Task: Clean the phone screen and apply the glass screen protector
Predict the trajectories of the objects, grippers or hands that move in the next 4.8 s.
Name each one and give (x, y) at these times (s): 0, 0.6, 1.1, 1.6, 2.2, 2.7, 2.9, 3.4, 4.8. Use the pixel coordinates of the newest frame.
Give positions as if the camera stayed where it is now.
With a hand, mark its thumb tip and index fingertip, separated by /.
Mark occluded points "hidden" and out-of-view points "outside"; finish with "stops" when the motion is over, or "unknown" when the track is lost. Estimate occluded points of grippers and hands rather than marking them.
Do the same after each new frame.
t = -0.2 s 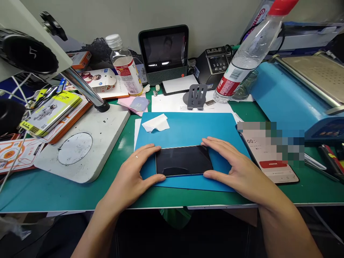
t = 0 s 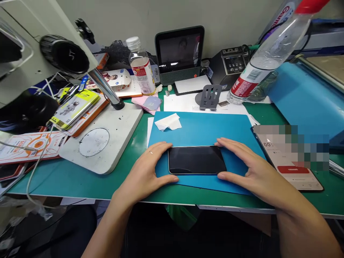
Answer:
white cleaning wipe: (168, 123) (168, 123) (168, 123) (168, 123) (168, 123) (168, 123) (168, 123) (168, 123) (181, 145)
left hand: (176, 174)/(172, 145) (172, 170)/(171, 145) (173, 170)/(172, 147) (173, 168)/(172, 145) (174, 170)/(175, 148) (174, 164)/(183, 145) (174, 162)/(181, 138) (177, 161)/(177, 139) (184, 158)/(193, 137)
right hand: (217, 170)/(215, 140) (222, 155)/(213, 139) (224, 157)/(213, 142) (224, 159)/(213, 147) (210, 175)/(209, 143) (210, 170)/(208, 139) (207, 165)/(201, 142) (203, 161)/(198, 142) (206, 132)/(201, 122)

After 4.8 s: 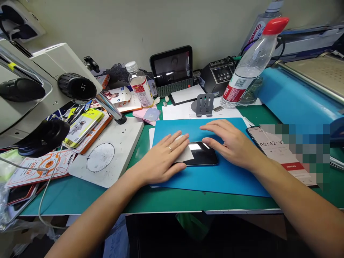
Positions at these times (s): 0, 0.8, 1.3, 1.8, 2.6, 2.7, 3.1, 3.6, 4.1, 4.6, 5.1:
white cleaning wipe: (183, 153) (170, 153) (190, 152) (180, 153) (198, 158) (185, 159) (184, 156) (180, 160) (176, 165) (181, 160) (183, 151)
left hand: (187, 165)/(193, 144) (194, 190)/(186, 150) (217, 189)/(204, 148) (209, 180)/(189, 144) (245, 209)/(212, 149) (226, 205)/(197, 151) (224, 194)/(194, 147) unknown
right hand: (203, 138)/(198, 129) (204, 138)/(197, 131) (204, 136)/(197, 130) (205, 137)/(200, 127) (224, 137)/(204, 113) (227, 136)/(208, 110) (245, 133)/(222, 101) (241, 127)/(222, 101) (245, 130)/(221, 101) (239, 130)/(214, 105) (243, 129)/(213, 105)

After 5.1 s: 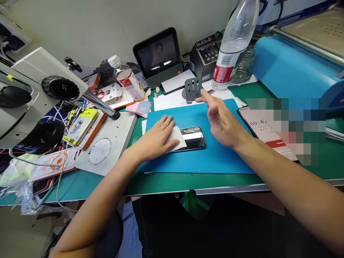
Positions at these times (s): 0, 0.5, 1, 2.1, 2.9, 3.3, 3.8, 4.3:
white cleaning wipe: (173, 138) (181, 141) (171, 139) (169, 139) (195, 141) (188, 136) (199, 135) (194, 132)
left hand: (178, 141)/(174, 123) (186, 147)/(188, 120) (177, 146)/(174, 116) (177, 145)/(174, 115) (204, 147)/(192, 109) (196, 141)/(182, 108) (209, 140)/(195, 107) (206, 135)/(190, 104)

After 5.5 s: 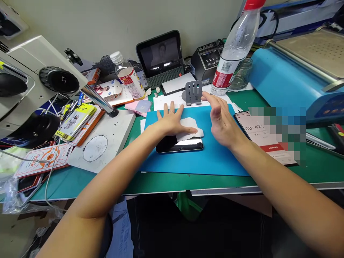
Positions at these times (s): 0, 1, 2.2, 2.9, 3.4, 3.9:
white cleaning wipe: (189, 129) (193, 126) (177, 142) (169, 125) stops
left hand: (198, 133)/(182, 104) (204, 131)/(187, 101) (186, 148)/(171, 113) (171, 125)/(166, 108) (168, 130)/(170, 131) (164, 127)/(165, 128)
right hand: (218, 105)/(198, 91) (216, 106)/(197, 92) (210, 109)/(195, 97) (166, 127)/(168, 123) (173, 134)/(170, 131) (173, 124)/(173, 126)

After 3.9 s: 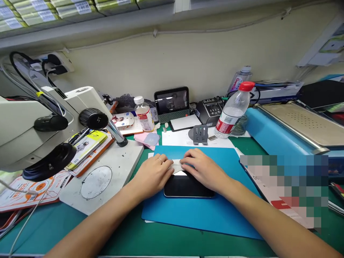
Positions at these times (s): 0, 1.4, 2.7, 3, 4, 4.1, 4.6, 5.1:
white cleaning wipe: (178, 167) (164, 170) (180, 163) (177, 167) (172, 170) (172, 170) (160, 174) (160, 174)
left hand: (173, 169)/(172, 168) (166, 163)/(170, 166) (159, 162)/(166, 162) (157, 162)/(168, 157) (162, 172)/(169, 160) (162, 175)/(173, 161) (153, 166)/(161, 162) (164, 204)/(163, 172)
right hand: (182, 166)/(180, 167) (176, 177)/(172, 155) (188, 159)/(184, 160) (184, 161)/(180, 162) (184, 159)/(178, 157) (184, 161)/(178, 161) (177, 177)/(173, 177) (171, 200)/(166, 169)

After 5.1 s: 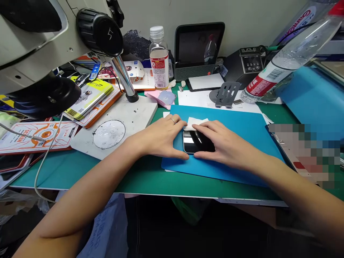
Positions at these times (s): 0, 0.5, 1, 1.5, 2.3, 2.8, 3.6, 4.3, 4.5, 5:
black-screen smartphone with silver frame: (204, 143) (202, 135) (194, 128) (197, 136) (208, 144) (213, 152) (207, 151) (209, 148) stops
left hand: (187, 157)/(186, 130) (209, 157)/(211, 122) (212, 145)/(205, 113) (221, 160)/(212, 107) (234, 170)/(225, 116) (239, 176)/(237, 120) (233, 176)/(235, 118) (232, 176)/(226, 119) (234, 177)/(228, 119) (231, 172)/(227, 119)
right hand: (194, 154)/(190, 127) (205, 152)/(203, 114) (211, 135)/(202, 113) (212, 144)/(204, 99) (221, 155)/(212, 109) (230, 166)/(215, 114) (228, 160)/(217, 109) (226, 160)/(211, 111) (225, 162)/(213, 114) (226, 156)/(211, 116)

